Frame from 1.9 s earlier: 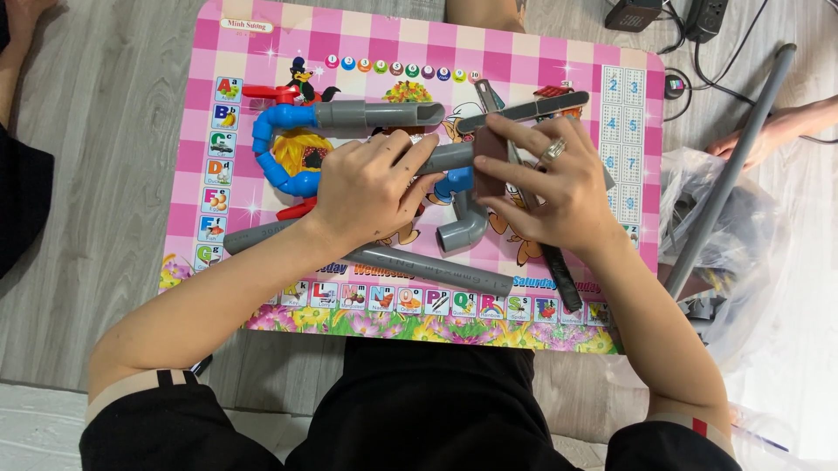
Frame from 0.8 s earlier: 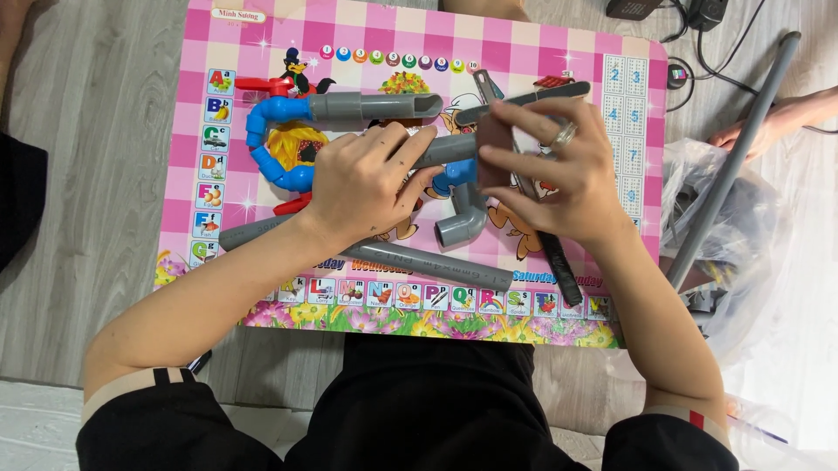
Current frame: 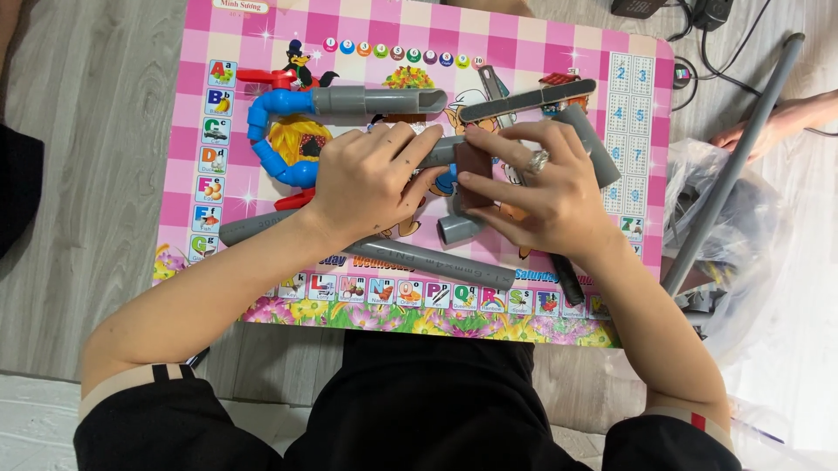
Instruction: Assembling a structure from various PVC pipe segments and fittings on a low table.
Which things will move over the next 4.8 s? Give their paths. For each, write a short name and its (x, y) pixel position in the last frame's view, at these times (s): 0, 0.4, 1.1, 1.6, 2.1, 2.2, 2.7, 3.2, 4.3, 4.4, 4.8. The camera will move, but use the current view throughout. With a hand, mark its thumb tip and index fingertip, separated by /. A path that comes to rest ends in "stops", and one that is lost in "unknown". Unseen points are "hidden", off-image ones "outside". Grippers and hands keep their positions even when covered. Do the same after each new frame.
brown sanding pad: (473, 173) (499, 150) (485, 167) (536, 125) (530, 133) (531, 133) (528, 135) (511, 152) (508, 153) (508, 153) (510, 145)
right hand: (472, 189)/(466, 174) (485, 176)/(483, 156) (483, 193)/(471, 168) (517, 155)/(529, 123) (510, 166)/(523, 133) (510, 166)/(521, 134) (505, 166)/(519, 135) (500, 170)/(502, 154) (500, 169)/(500, 155) stops

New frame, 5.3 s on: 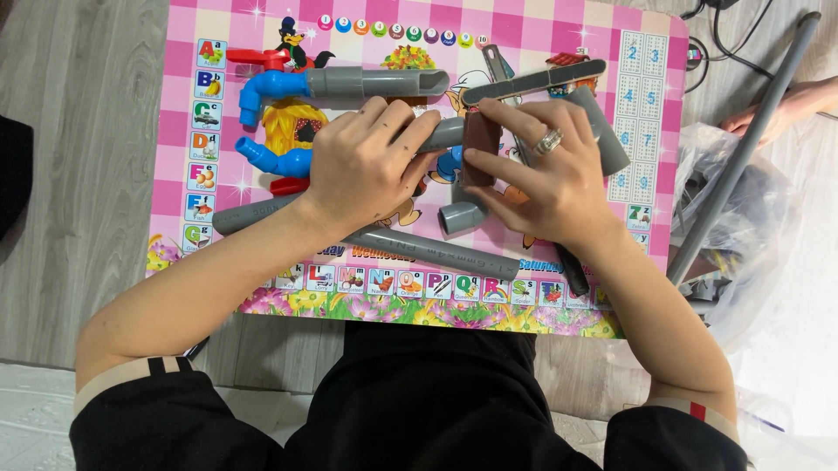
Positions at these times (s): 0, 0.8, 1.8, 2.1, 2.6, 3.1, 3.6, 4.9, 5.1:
brown sanding pad: (479, 148) (503, 125) (490, 127) (489, 126) (494, 124) (501, 126) (548, 110) (514, 123) (500, 129)
right hand: (470, 178)/(468, 153) (489, 158)/(494, 130) (479, 161)/(479, 132) (479, 161)/(478, 133) (484, 155)/(486, 129) (485, 156)/(490, 130) (524, 142)/(540, 111) (496, 150)/(503, 127) (480, 146)/(492, 131)

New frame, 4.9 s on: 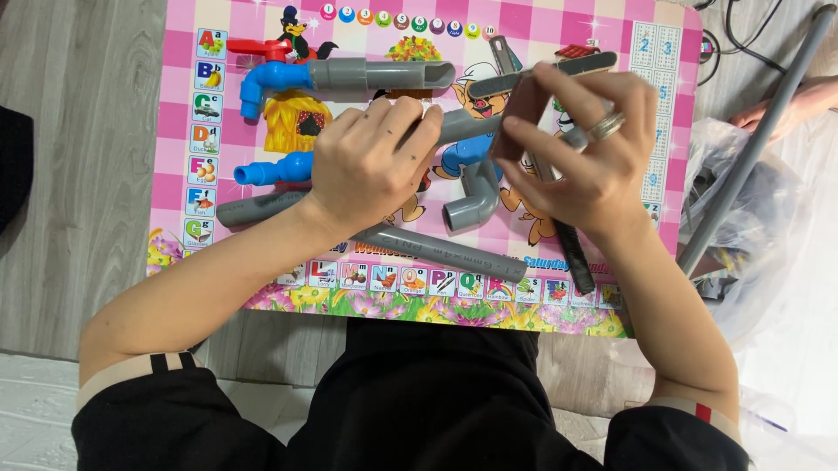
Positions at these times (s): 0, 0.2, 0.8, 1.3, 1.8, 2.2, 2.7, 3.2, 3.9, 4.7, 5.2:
brown sanding pad: (519, 118) (504, 124) (489, 137) (480, 138) (510, 118) (502, 125) (505, 124) (570, 88) (548, 113) (521, 133) (500, 148)
left hand: (428, 126)/(431, 108) (426, 127)/(433, 109) (425, 129)/(437, 107) (427, 128)/(436, 104) (429, 132)/(434, 101) (426, 126)/(435, 103) (431, 128)/(434, 100) (430, 126)/(436, 101) (430, 134)/(435, 111) (432, 134)/(438, 109) (430, 129)/(443, 126)
right hand: (500, 145)/(507, 122) (484, 142)/(496, 126) (483, 144)/(483, 140) (474, 154)/(474, 142) (491, 138)/(500, 122) (485, 144)/(492, 126) (488, 144)/(496, 131) (541, 117)/(566, 87) (521, 138)/(550, 108) (509, 127)/(513, 134) (494, 150)/(490, 146)

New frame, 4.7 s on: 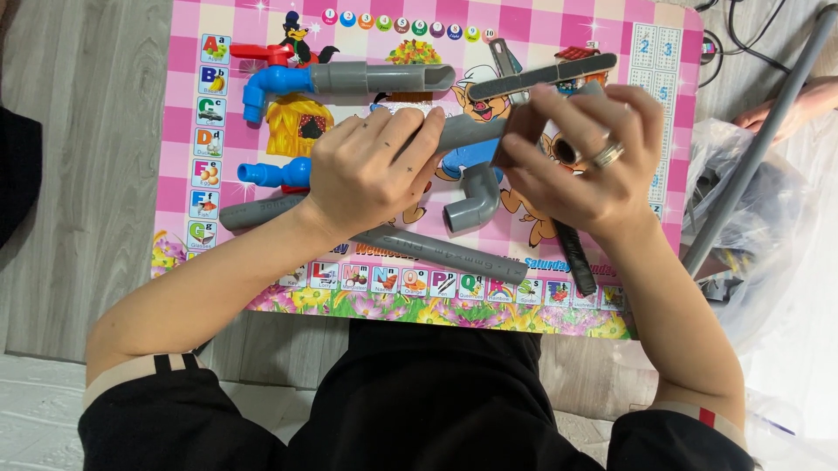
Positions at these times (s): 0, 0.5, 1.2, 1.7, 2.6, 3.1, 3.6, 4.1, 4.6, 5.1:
brown sanding pad: (520, 133) (499, 148) (490, 158) (493, 151) (492, 147) (482, 170) (481, 172) (488, 155) (534, 110) (565, 117)
left hand: (430, 135)/(436, 109) (428, 129)/(441, 126) (434, 137)/(446, 136) (438, 142)/(451, 147) (442, 147)/(449, 147) (435, 137)/(445, 133) (435, 136)/(447, 134) (430, 148)/(451, 132) (424, 145)/(441, 121) (435, 136)/(445, 130)
right hand: (508, 127)/(512, 134) (493, 151)/(488, 146) (481, 165)/(479, 158) (482, 168)/(483, 149) (477, 178)/(481, 149) (473, 198)/(475, 166) (473, 205)/(474, 174) (472, 169)/(479, 156) (503, 135)/(522, 107) (524, 148)/(552, 120)

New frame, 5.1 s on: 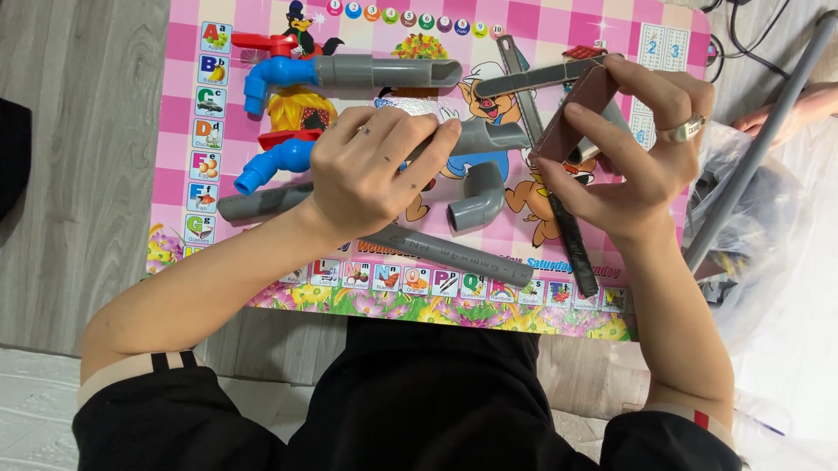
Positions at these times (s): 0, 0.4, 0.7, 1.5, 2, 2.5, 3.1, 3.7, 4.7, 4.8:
grey PVC pipe with blue tap and red handle: (382, 145) (380, 142) (391, 143) (393, 143) (384, 141) (378, 139) (377, 145) (381, 142) (381, 121) (381, 123)
brown sanding pad: (576, 113) (567, 119) (568, 121) (541, 135) (535, 141) (532, 130) (523, 128) (513, 132) (550, 118) (554, 119)
left hand: (442, 130)/(453, 124) (433, 119)/(451, 105) (447, 129)/(455, 94) (453, 128)/(460, 91) (451, 119)/(464, 92) (448, 117)/(450, 87) (445, 122)/(457, 96) (446, 128)/(457, 94) (441, 105)/(447, 58) (447, 107)/(455, 60)
right hand: (533, 144)/(564, 115) (527, 152)/(559, 118) (528, 151)/(559, 120) (512, 147)/(531, 131) (510, 154)/(526, 140) (500, 148)/(522, 128) (506, 148)/(511, 129) (498, 145)/(505, 133) (518, 146)/(539, 115) (522, 145)/(547, 119)

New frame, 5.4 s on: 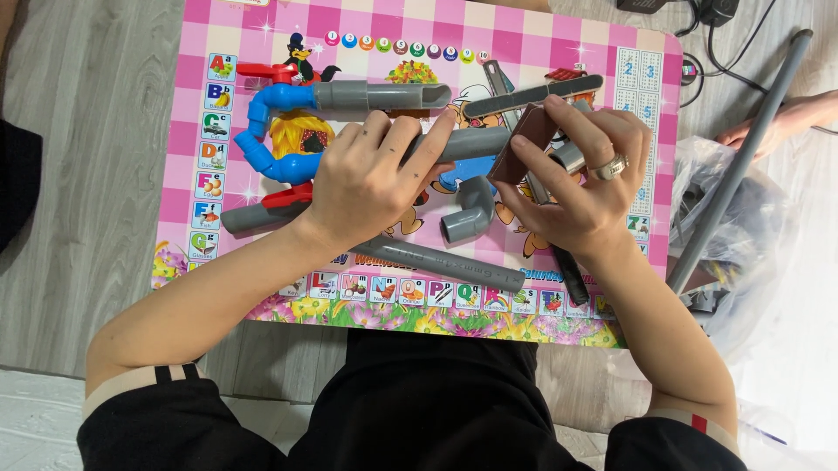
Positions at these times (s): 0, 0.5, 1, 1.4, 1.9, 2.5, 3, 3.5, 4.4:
brown sanding pad: (521, 145) (507, 150) (481, 171) (511, 141) (499, 145) (510, 142) (494, 159) (495, 178) (498, 177)
left hand: (444, 143)/(449, 105) (450, 145)/(453, 104) (444, 147)/(449, 110) (445, 148)/(448, 108) (447, 148)/(450, 109) (447, 157)/(448, 116) (446, 158)/(452, 121) (449, 171)/(456, 132) (456, 182)/(456, 141)
right hand: (490, 163)/(510, 142) (498, 153)/(495, 148) (478, 168)/(466, 168) (491, 155)/(502, 139) (485, 167)/(488, 146) (491, 156)/(495, 144) (493, 150)/(482, 163) (477, 208)/(482, 181) (474, 205)/(482, 168)

